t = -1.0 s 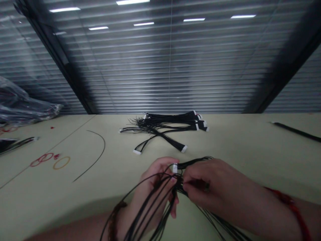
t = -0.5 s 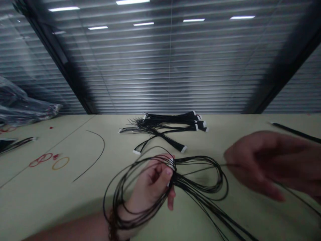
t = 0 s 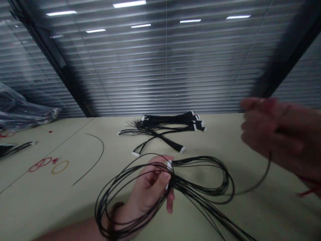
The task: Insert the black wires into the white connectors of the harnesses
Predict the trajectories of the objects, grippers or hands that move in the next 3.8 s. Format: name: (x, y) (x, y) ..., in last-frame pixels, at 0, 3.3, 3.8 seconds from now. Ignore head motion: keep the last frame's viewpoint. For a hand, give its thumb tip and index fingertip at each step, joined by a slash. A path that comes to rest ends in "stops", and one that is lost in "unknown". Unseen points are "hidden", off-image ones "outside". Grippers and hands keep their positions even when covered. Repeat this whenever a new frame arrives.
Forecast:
black wire harness with white connectors: (172, 180) (174, 183) (178, 191)
left hand: (173, 173)/(172, 163) (177, 178)/(173, 165) (180, 189)/(178, 173)
right hand: (240, 122)/(233, 142) (221, 177)/(226, 180) (200, 195)/(201, 203)

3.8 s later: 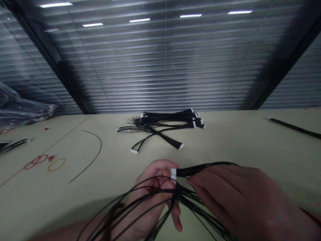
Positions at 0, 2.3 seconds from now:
black wire harness with white connectors: (177, 189) (173, 182)
left hand: (179, 187)/(177, 171) (176, 177)/(171, 164)
right hand: (199, 193)/(200, 201) (223, 147)/(222, 158)

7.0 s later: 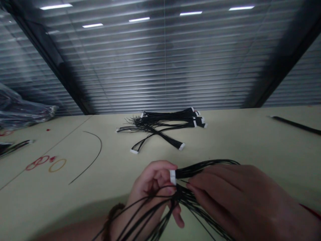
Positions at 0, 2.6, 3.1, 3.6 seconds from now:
black wire harness with white connectors: (178, 191) (174, 181) (174, 183) (174, 185)
right hand: (202, 190)/(193, 194) (204, 162)/(203, 182) unknown

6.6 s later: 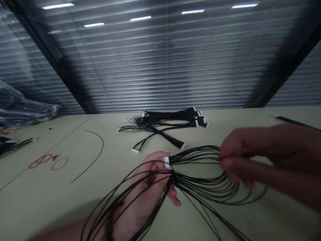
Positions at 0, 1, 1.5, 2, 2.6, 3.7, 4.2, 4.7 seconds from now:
black wire harness with white connectors: (172, 177) (181, 188) (182, 189) (180, 187) (184, 191) (180, 184) (175, 180) (175, 178)
left hand: (164, 174)/(168, 160) (174, 183)/(176, 169) (176, 185)/(179, 171) (175, 182)/(175, 169) (177, 187)/(180, 175) (176, 176)/(176, 167) unknown

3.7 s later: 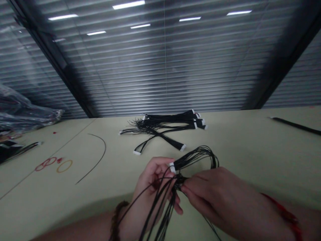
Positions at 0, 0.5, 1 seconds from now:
black wire harness with white connectors: (178, 181) (172, 174) (173, 174)
right hand: (192, 191)/(192, 205) (245, 136)/(240, 156) (213, 161)/(219, 175)

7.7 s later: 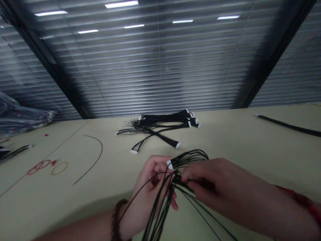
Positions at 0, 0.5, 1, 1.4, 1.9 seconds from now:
black wire harness with white connectors: (176, 177) (176, 180) (176, 183) (178, 184) (180, 186)

